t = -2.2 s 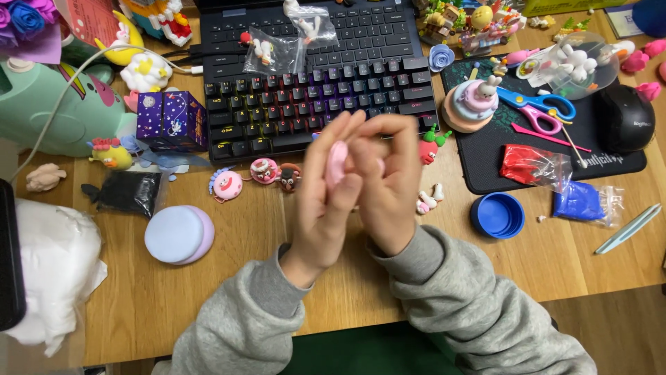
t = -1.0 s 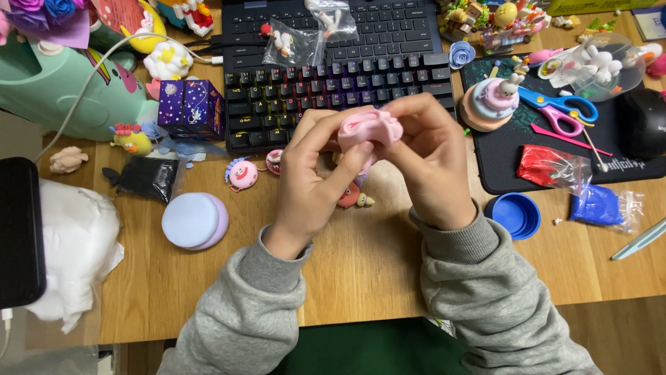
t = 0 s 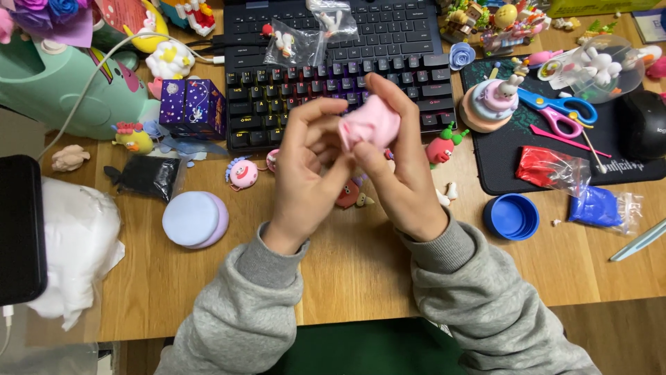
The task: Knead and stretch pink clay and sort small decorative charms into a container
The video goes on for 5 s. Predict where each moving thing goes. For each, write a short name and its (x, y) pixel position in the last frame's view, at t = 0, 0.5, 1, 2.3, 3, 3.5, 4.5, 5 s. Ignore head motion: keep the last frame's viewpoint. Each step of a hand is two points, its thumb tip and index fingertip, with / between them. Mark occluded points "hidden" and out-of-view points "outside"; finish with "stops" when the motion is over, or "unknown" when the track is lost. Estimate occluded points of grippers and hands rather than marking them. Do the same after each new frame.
pink clay lump: (370, 125) (408, 136) (397, 147) (348, 167) hidden hidden hidden hidden
left hand: (364, 147)/(343, 109) (376, 169)/(355, 103) (364, 173)/(351, 109) (388, 190)/(342, 135) (362, 211)/(337, 139) (356, 233)/(324, 181) (291, 223)/(308, 124) (290, 161)/(354, 113)
right hand: (365, 146)/(374, 87) (372, 135)/(381, 110) (381, 132)/(373, 155) (429, 108)/(360, 110) (364, 178)/(335, 143) (360, 185)/(354, 218) (347, 196)/(353, 199) (364, 198)/(344, 167)

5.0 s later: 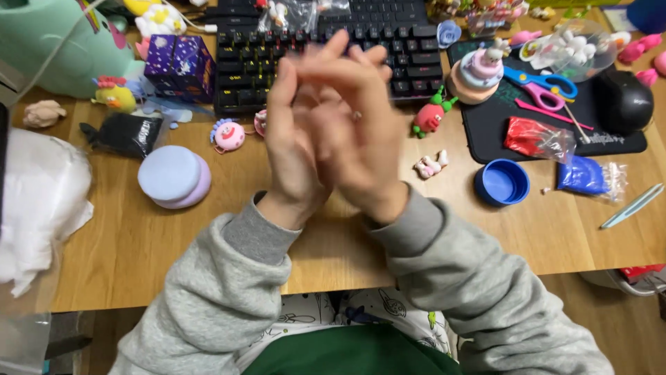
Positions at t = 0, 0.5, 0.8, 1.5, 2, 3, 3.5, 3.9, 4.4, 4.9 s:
pink clay lump: hidden (336, 123) (360, 127) (349, 130) (332, 113) (350, 150) (323, 167) (361, 125) (311, 112) (343, 137)
left hand: (280, 65)/(346, 37) (361, 97)/(372, 70) (368, 145)/(350, 62) (303, 87)/(341, 37) (320, 109)/(331, 33) (312, 110)/(310, 57) (281, 100)/(332, 54) (325, 87)/(338, 38) (345, 91)/(349, 51) (278, 122)/(318, 47)
right hand: (357, 91)/(336, 67) (372, 82)/(360, 41) (363, 73)/(341, 81) (368, 75)/(340, 130) (362, 88)/(342, 46) (310, 100)/(290, 62) (293, 148)/(288, 122) (320, 120)/(314, 93) (362, 80)/(379, 18) (333, 143)/(294, 122)

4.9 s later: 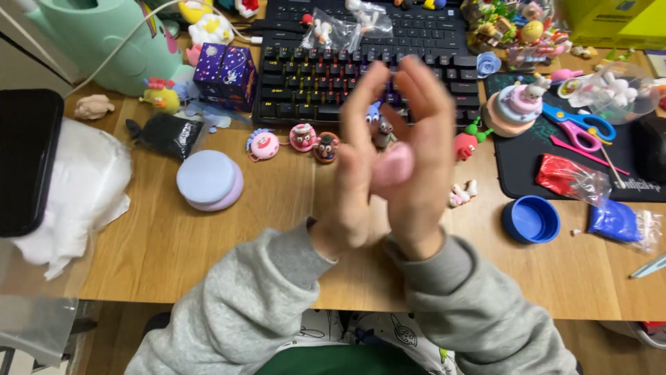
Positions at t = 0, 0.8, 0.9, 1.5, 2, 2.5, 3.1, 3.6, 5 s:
pink clay lump: (392, 167) (451, 145) (430, 149) (418, 156) (444, 148) (408, 149) (384, 163) (374, 158) (381, 150)
left hand: (339, 151)/(373, 76) (385, 125)/(405, 74) (381, 119)/(399, 74) (438, 163)/(392, 72) (392, 115)/(394, 59) (429, 142)/(417, 76) (378, 126)/(341, 49) (355, 79)/(422, 84) (357, 99)/(392, 85)
right hand: (384, 173)/(344, 146) (492, 88)/(435, 154) (487, 94)/(424, 156) (458, 118)/(410, 162) (470, 95)/(431, 147) (454, 100)/(443, 62) (399, 139)/(354, 152) (366, 168)/(363, 108) (393, 151)/(389, 90)

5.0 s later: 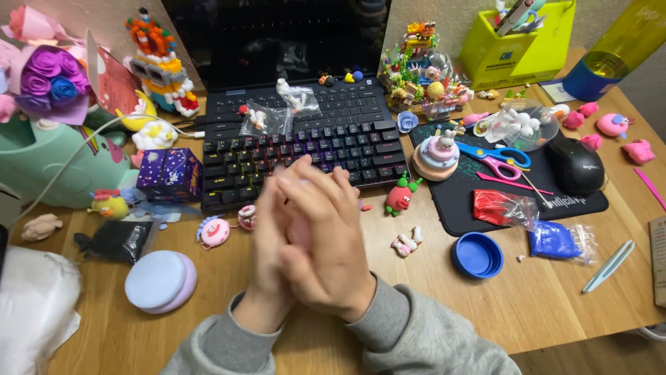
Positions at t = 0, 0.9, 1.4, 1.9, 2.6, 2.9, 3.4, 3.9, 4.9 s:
pink clay lump: (300, 231) (314, 227) (323, 224) (312, 226) (297, 228) (321, 225) (305, 229) (291, 233) (309, 214)
left hand: (275, 186)/(309, 164) (298, 221)/(275, 157) (313, 190)/(307, 155) (237, 212)/(255, 155) (285, 189)/(319, 167) (330, 222)/(341, 187) (367, 308)/(318, 193) (266, 181)/(302, 156) (280, 177)/(313, 151)
right hand: (294, 242)/(288, 184) (337, 186)/(330, 244) (338, 221)/(315, 232) (303, 241)/(277, 240) (279, 259)/(283, 214) (332, 216)/(325, 211) (344, 195)/(331, 236) (277, 236)/(282, 187) (315, 195)/(295, 203)

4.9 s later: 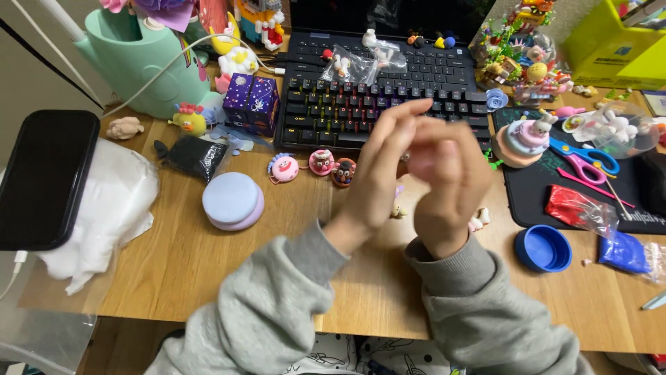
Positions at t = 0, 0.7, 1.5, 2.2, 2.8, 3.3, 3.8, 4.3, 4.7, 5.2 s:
pink clay lump: (421, 165) (426, 167) (415, 163) (406, 170) (398, 177) (403, 185) (408, 194) (406, 172) (431, 177) (399, 186)
left hand: (407, 119)/(431, 104) (400, 128)/(435, 117) (418, 146)/(426, 127) (353, 131)/(419, 114) (371, 109)/(421, 113) (470, 232)/(438, 128) (390, 123)/(439, 124) (409, 130)/(402, 100) (432, 168)/(405, 100) (386, 122)/(443, 125)
right hand: (446, 143)/(410, 151) (450, 140)/(423, 137) (469, 151)/(466, 104) (397, 216)/(371, 190) (402, 192)/(421, 123) (474, 219)/(424, 141) (406, 192)/(393, 159) (435, 156)/(435, 118) (453, 168)/(406, 156) (386, 217)/(390, 156)

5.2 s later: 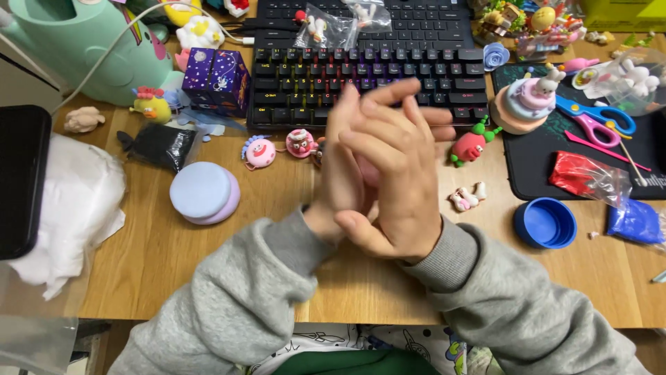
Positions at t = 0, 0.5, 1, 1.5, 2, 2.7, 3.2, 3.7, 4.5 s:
pink clay lump: (368, 170) hidden hidden hidden hidden (445, 133) (405, 139) (395, 149) (372, 152)
left hand: (351, 93)/(421, 92) (334, 91)/(418, 87) (341, 123)/(416, 104) (338, 95)/(421, 90) (371, 96)/(446, 100) (476, 224)/(428, 105) (390, 117)/(410, 93) (407, 124)/(399, 84) (351, 89)/(407, 95)
right hand: (349, 210)/(353, 136) (372, 186)/(355, 142) (379, 183)/(382, 159) (384, 195)/(357, 166) (393, 155)/(382, 106) (456, 83)/(415, 103) (419, 120)/(394, 122) (417, 143)/(427, 74) (433, 142)/(409, 112)

